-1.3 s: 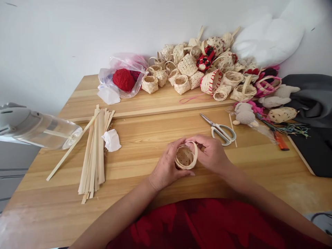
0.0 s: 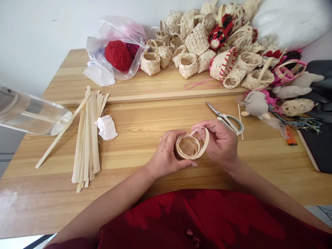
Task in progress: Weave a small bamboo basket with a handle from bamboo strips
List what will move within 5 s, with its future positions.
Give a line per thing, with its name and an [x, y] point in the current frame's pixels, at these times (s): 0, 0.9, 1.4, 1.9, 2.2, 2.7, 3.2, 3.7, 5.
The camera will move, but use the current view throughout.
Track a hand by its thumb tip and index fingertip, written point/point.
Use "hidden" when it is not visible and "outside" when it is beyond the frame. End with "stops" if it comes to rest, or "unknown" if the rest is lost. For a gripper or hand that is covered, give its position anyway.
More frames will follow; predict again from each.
left hand: [198, 167]/[187, 134] [195, 162]/[189, 140] [191, 160]/[189, 140] [193, 161]/[189, 139] [194, 162]/[186, 135] stops
right hand: [198, 131]/[196, 127] [199, 132]/[195, 129] [199, 133]/[194, 130] [195, 133]/[189, 132] [193, 134]/[191, 131] [190, 135]/[190, 134] [189, 135]/[189, 133] [189, 135]/[188, 134] [187, 136]/[187, 131]

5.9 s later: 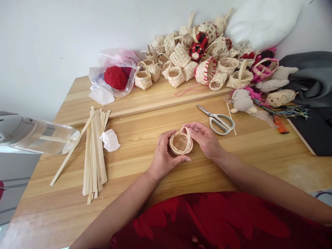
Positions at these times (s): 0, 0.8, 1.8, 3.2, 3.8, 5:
left hand: [193, 161]/[176, 132] [186, 152]/[176, 128] [189, 156]/[173, 126] [187, 156]/[170, 123] [186, 154]/[173, 125] [186, 152]/[176, 128]
right hand: [186, 132]/[184, 130] [186, 138]/[177, 130] [188, 137]/[181, 129] [177, 136]/[180, 136] stops

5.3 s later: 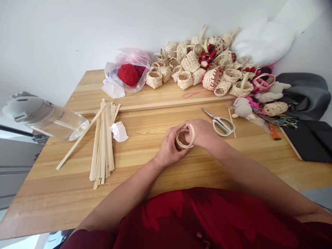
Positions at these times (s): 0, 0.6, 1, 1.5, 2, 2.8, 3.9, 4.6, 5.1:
left hand: [191, 147]/[186, 125] [190, 147]/[182, 124] [190, 148]/[183, 123] [191, 149]/[181, 121] [191, 148]/[182, 122] [191, 149]/[183, 124] [190, 150]/[184, 130] stops
right hand: [185, 132]/[186, 132] [190, 131]/[188, 131] [189, 129]/[185, 129] [189, 127]/[186, 126] [185, 126]/[184, 128] [186, 127]/[186, 127] [186, 131]/[188, 135] [186, 130]/[188, 131] [185, 128]/[188, 131]

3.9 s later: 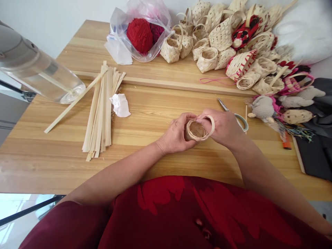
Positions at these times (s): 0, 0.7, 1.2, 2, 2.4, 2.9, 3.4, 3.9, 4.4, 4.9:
small woven bamboo basket with handle: [198, 129] [198, 130] [198, 130] [197, 128] [196, 126] [195, 123] [199, 122] stops
left hand: [197, 141]/[196, 118] [197, 141]/[197, 119] [198, 142]/[198, 117] [198, 140]/[196, 115] [196, 139]/[195, 113] [199, 138]/[192, 108] [198, 135]/[197, 111] stops
right hand: [199, 120]/[200, 125] [200, 119]/[201, 121] [200, 116]/[201, 120] [201, 116]/[202, 122] [202, 115]/[200, 114] [216, 108]/[208, 109] [210, 111]/[200, 100] [209, 113]/[203, 101] [210, 111]/[200, 103] [208, 111]/[197, 102]

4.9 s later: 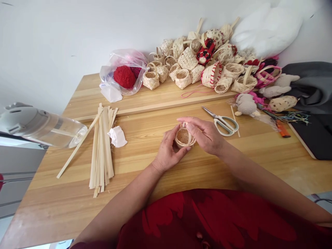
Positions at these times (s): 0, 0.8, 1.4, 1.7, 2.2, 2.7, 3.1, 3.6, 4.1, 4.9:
small woven bamboo basket with handle: [185, 136] [185, 139] [185, 137] [186, 139] [189, 140] [178, 123] [176, 124] [174, 123] [171, 120] [162, 124]
left hand: [190, 148]/[182, 125] [192, 151]/[181, 125] [192, 150]/[178, 123] [174, 136]/[171, 127] [193, 128]/[180, 131] [177, 111]/[171, 115] [168, 105]/[167, 110] [176, 111]/[173, 112] [173, 100]/[170, 103] [147, 99]/[150, 105]
right hand: [187, 126]/[178, 120] [187, 128]/[185, 130] [188, 123]/[185, 122] [194, 117]/[190, 120] [193, 120]/[187, 120] stops

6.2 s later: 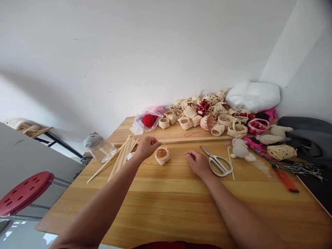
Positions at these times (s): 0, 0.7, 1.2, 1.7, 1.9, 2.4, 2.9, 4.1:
small woven bamboo basket with handle: [162, 155] [164, 144] [166, 121] [167, 114] [168, 111] stops
left hand: [161, 142]/[157, 148] [162, 133]/[160, 136] [164, 106]/[161, 111] [171, 107]/[171, 109] [166, 133]/[166, 135] [153, 163]/[156, 163] [161, 170]/[160, 169] [136, 147]/[138, 146]

